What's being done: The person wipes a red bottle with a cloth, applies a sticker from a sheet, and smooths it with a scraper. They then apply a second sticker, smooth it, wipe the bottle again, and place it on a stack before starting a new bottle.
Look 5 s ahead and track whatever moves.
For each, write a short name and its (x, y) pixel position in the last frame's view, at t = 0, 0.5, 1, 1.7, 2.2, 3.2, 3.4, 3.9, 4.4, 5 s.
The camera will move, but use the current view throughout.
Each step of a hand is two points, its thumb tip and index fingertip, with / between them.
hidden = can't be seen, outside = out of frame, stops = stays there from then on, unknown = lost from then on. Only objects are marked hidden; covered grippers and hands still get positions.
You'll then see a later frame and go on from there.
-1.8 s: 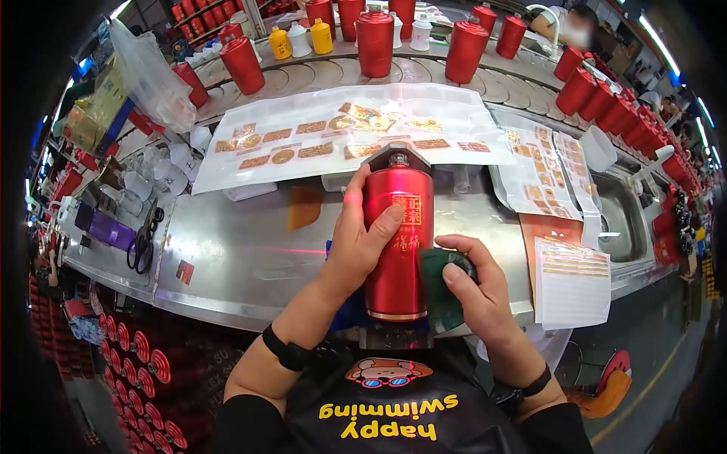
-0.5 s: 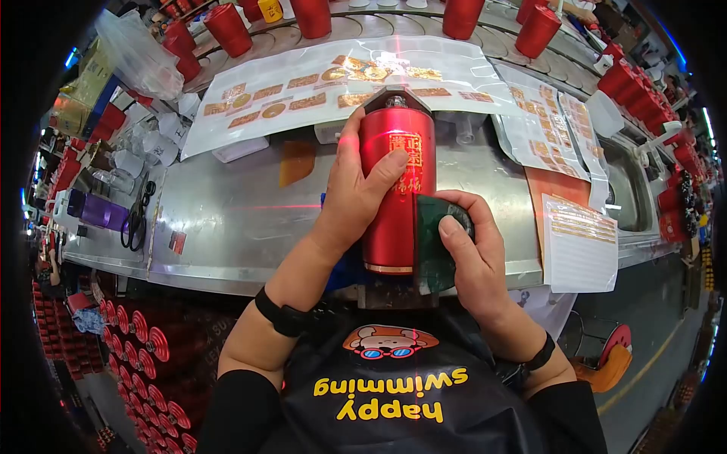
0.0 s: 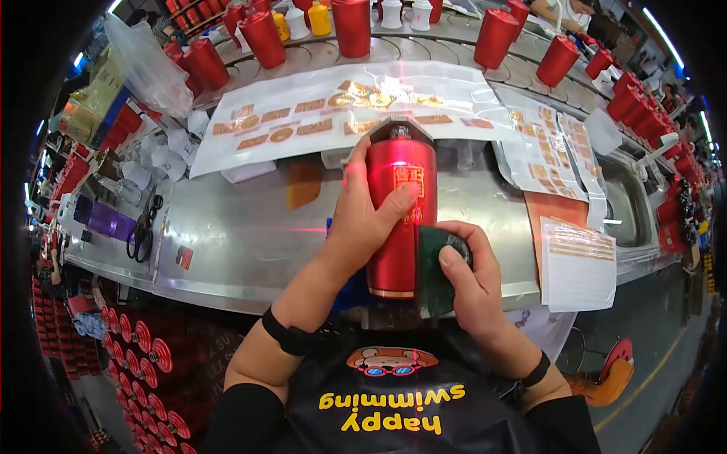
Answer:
left hand: (414, 189)/(363, 141) (413, 201)/(364, 149) (409, 199)/(362, 149) (409, 195)/(363, 148) (411, 187)/(365, 145) (412, 193)/(362, 143) (412, 191)/(364, 143) (404, 178)/(367, 141) (409, 190)/(364, 146) (406, 184)/(367, 144)

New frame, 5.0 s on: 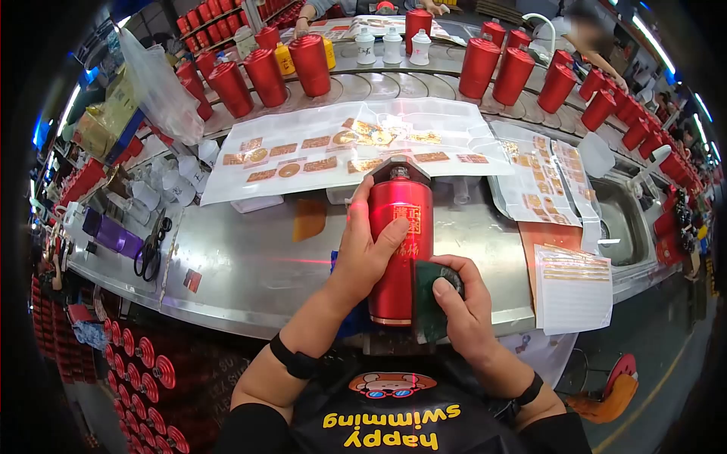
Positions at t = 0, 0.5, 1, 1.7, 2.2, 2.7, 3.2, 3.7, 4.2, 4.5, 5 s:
dark green scraper: (431, 300) (431, 302) (432, 300) (429, 298) (449, 281) (439, 249) (426, 234) (413, 215) (391, 186) (408, 220) (425, 151)
left hand: (403, 221)/(369, 183) (401, 215)/(370, 181) (411, 237)/(365, 183) (411, 236)/(367, 183) (387, 227)/(365, 188) (382, 232)/(366, 194) (398, 253)/(366, 203) (384, 285)/(349, 222) (374, 298)/(349, 237) (358, 261)/(349, 217) (370, 164)/(401, 178)
right hand: (436, 282)/(433, 262) (436, 282)/(433, 262) (436, 281)/(432, 261) (437, 280)/(433, 260) (456, 272)/(455, 245) (440, 276)/(414, 238) (426, 240)/(429, 213) (430, 230)/(425, 215) (397, 203)/(404, 191) (416, 225)/(421, 214) (424, 166)/(423, 149)

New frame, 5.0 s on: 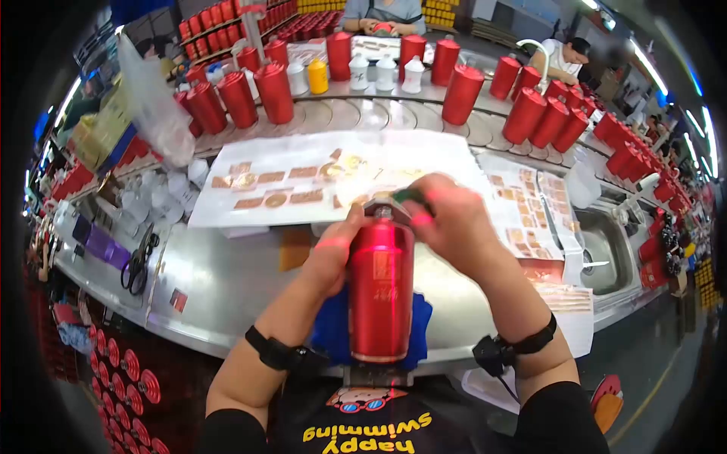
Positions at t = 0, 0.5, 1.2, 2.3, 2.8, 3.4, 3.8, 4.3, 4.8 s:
red bottle with square gold emblem: (381, 288) (360, 284) (209, 398) (161, 420) hidden hidden hidden hidden hidden
red bottle with embossed pattern: (462, 94) (488, 102) hidden (501, 111) (347, 316) (358, 289) (392, 298) (396, 287) (386, 283)
dark green scraper: (409, 197) hidden hidden hidden hidden (419, 275) hidden hidden hidden
left hand: (355, 206)/(385, 219) (348, 240)/(361, 236) (141, 384)/(150, 369) (146, 409)/(133, 413) (353, 371)/(344, 315) (372, 359)/(341, 277) (383, 356)/(355, 291) (381, 352)/(347, 288) (369, 355)/(339, 290)
right hand: (407, 212)/(408, 195) (496, 76)/(505, 75) (418, 256)/(420, 245) (528, 63)/(528, 60) (411, 204)/(391, 210) (421, 222)/(399, 223) (459, 290)/(452, 262) (516, 193)/(510, 187) (544, 187)/(543, 179)

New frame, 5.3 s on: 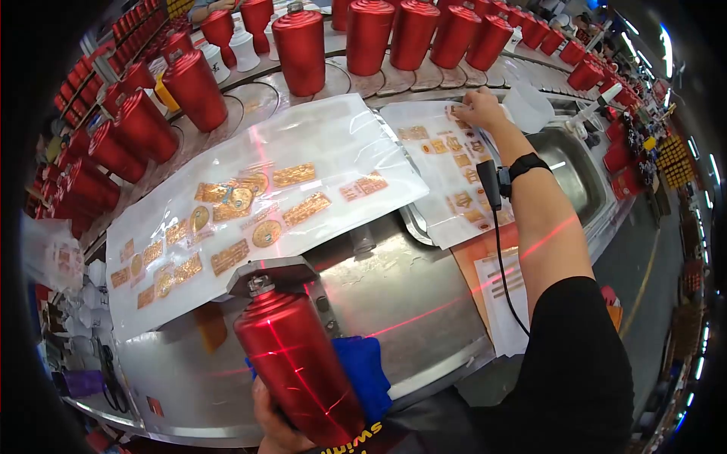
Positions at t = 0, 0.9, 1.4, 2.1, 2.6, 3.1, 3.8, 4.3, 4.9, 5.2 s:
gold character sticker: hidden hidden hidden hidden hidden hidden (479, 112) (478, 112) (473, 109) (447, 101)
white sheet of gold stickers: (445, 170) (462, 165) (476, 168) (482, 185) (484, 185) (464, 169) (454, 166) (452, 164) (454, 165) (434, 249)
left hand: (283, 415)/(256, 368) (340, 424)/(261, 379) (339, 417)/(262, 378) (335, 416)/(262, 383) (338, 425)/(259, 382) (336, 415)/(262, 378) (325, 412)/(262, 380) (334, 420)/(263, 382) (341, 427)/(267, 375) (338, 436)/(269, 372)
right hand: (457, 113)/(467, 105) (492, 92)/(492, 93) (509, 104)/(510, 104) (486, 127)/(488, 124) (508, 109)/(507, 113) (490, 105)/(492, 108) (481, 123)/(486, 117) (480, 120)/(488, 111) (474, 102)/(478, 106) (452, 96)/(454, 92)

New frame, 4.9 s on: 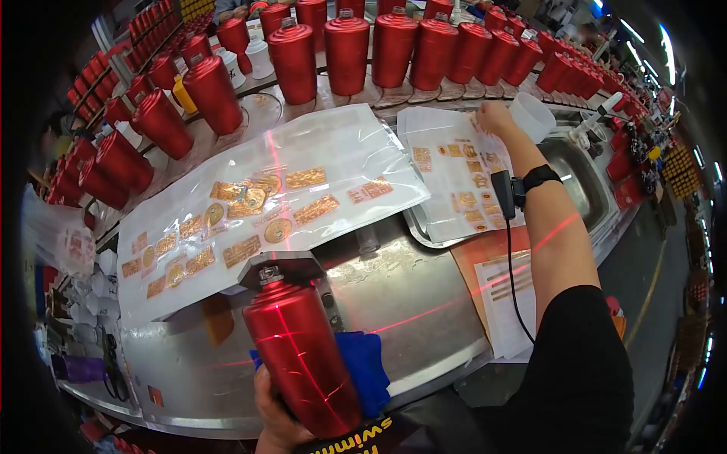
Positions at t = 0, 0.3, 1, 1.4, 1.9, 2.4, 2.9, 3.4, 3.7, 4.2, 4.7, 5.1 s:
red bottle with embossed pattern: (301, 356) (302, 357) (305, 422) (305, 422) (297, 366) (297, 373) stops
gold character sticker: (477, 120) (449, 111) (332, 354) (362, 292) (435, 171) (336, 357) (288, 358) stops
white sheet of gold stickers: (454, 171) (428, 234) stops
left hand: (338, 420)/(270, 363) (335, 429)/(272, 362) (305, 366)/(294, 350) (297, 368)/(289, 350) (277, 377)/(251, 318) (265, 372)/(252, 318) (301, 382)/(241, 318) (300, 383)/(241, 315) (293, 382)/(241, 316) (286, 381)/(238, 316) (293, 379)/(242, 315) (292, 381)/(242, 314)
right hand: (478, 113)/(481, 117) (454, 107)/(456, 103) (364, 349)/(352, 318) (410, 249)/(400, 249) (437, 163)/(441, 157) (353, 343)/(368, 325) (279, 340)/(285, 323) (275, 342)/(280, 319) stops

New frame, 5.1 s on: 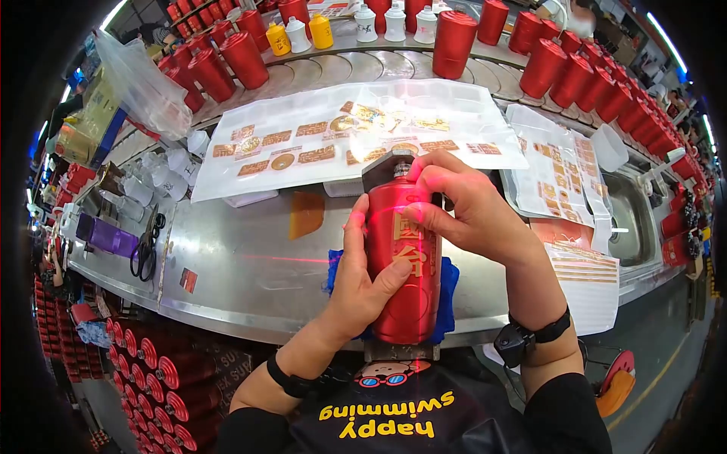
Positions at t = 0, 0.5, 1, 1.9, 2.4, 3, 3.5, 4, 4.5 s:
dark green scraper: hidden hidden (456, 185) (446, 243) (443, 245) (445, 245) (447, 243) (448, 239) (446, 234)
left hand: (409, 259)/(369, 197) (403, 255)/(371, 197) (398, 251)/(370, 198) (379, 242)/(367, 199) (377, 242)/(365, 198) (385, 247)/(367, 198) (388, 248)/(368, 198) (384, 246)/(367, 197) (377, 245)/(367, 199)
right hand: (407, 214)/(421, 200) (408, 214)/(423, 199) (445, 191)/(443, 172) (410, 256)/(442, 197) (404, 260)/(438, 199) (410, 259)/(438, 194) (421, 251)/(440, 195) (432, 244)/(442, 197) (435, 238)/(443, 194)

